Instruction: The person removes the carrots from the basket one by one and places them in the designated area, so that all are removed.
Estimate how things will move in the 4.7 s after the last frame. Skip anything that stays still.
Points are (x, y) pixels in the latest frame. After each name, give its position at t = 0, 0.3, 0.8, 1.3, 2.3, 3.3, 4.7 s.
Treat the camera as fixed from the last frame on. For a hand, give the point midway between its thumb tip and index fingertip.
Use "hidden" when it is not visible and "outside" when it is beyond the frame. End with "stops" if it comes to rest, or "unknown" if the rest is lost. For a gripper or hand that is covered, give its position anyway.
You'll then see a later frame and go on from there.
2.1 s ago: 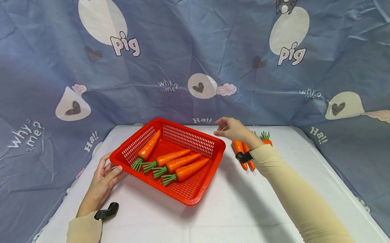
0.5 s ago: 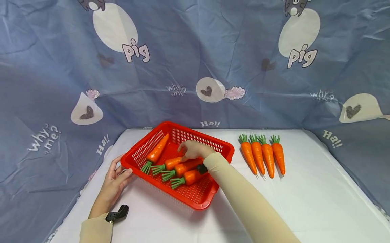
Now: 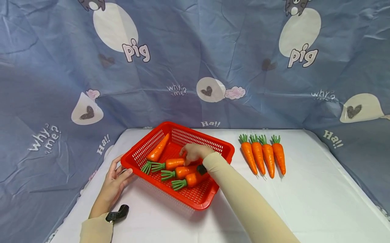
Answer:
orange toy carrot with green top: (178, 163) (178, 163) (178, 164) (178, 164) (176, 160) (185, 147) (207, 145)
right hand: (178, 161) (179, 162) (178, 163) (178, 163) (178, 159) (186, 150) (206, 150)

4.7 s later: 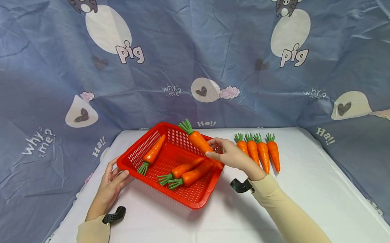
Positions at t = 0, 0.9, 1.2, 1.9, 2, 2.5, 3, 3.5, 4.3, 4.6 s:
orange toy carrot with green top: (202, 145) (221, 154) (227, 156) (238, 163) (240, 165) (249, 172) (257, 185) (262, 197) (270, 205) (267, 203)
right hand: (202, 150) (220, 159) (224, 160) (237, 168) (239, 169) (247, 176) (254, 187) (258, 198) (267, 205) (263, 203)

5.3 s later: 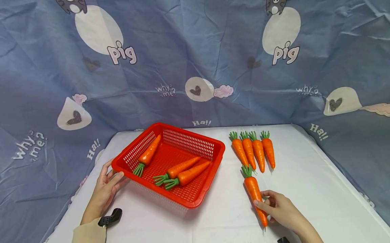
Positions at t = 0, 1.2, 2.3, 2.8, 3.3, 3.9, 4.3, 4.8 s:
right hand: (252, 198) (254, 196) (257, 178) (243, 167) (224, 161) (209, 155) (200, 154) (190, 161)

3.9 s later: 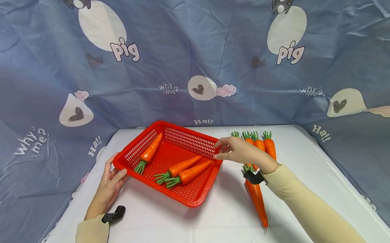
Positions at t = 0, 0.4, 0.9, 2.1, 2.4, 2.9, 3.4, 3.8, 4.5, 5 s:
orange toy carrot with green top: (193, 172) (193, 172) (193, 172) (190, 174) (190, 174) (188, 174) (188, 172) (189, 169) (189, 163) (191, 159)
right hand: (211, 154) (202, 154) (191, 160) (183, 172) (181, 174) (180, 174) (180, 173) (181, 170) (181, 163) (184, 160)

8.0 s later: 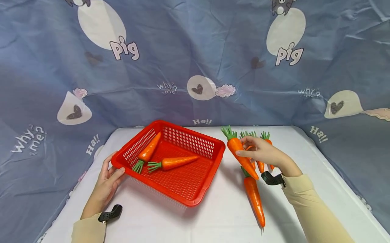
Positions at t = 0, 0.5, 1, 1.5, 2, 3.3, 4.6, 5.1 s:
orange toy carrot with green top: (241, 155) (249, 162) (255, 170) (258, 176) (263, 181) (272, 196) (270, 200) (268, 200)
right hand: (234, 150) (242, 156) (248, 162) (252, 169) (257, 173) (265, 188) (261, 192) (262, 191)

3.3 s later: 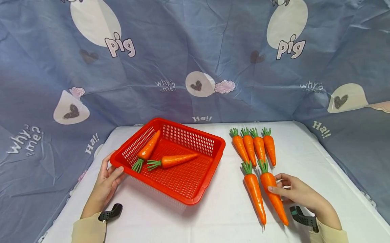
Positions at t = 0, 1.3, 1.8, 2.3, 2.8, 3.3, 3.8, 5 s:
right hand: (266, 185) (263, 190) (263, 189) (265, 188) (269, 177) (255, 157) (234, 143) (171, 146)

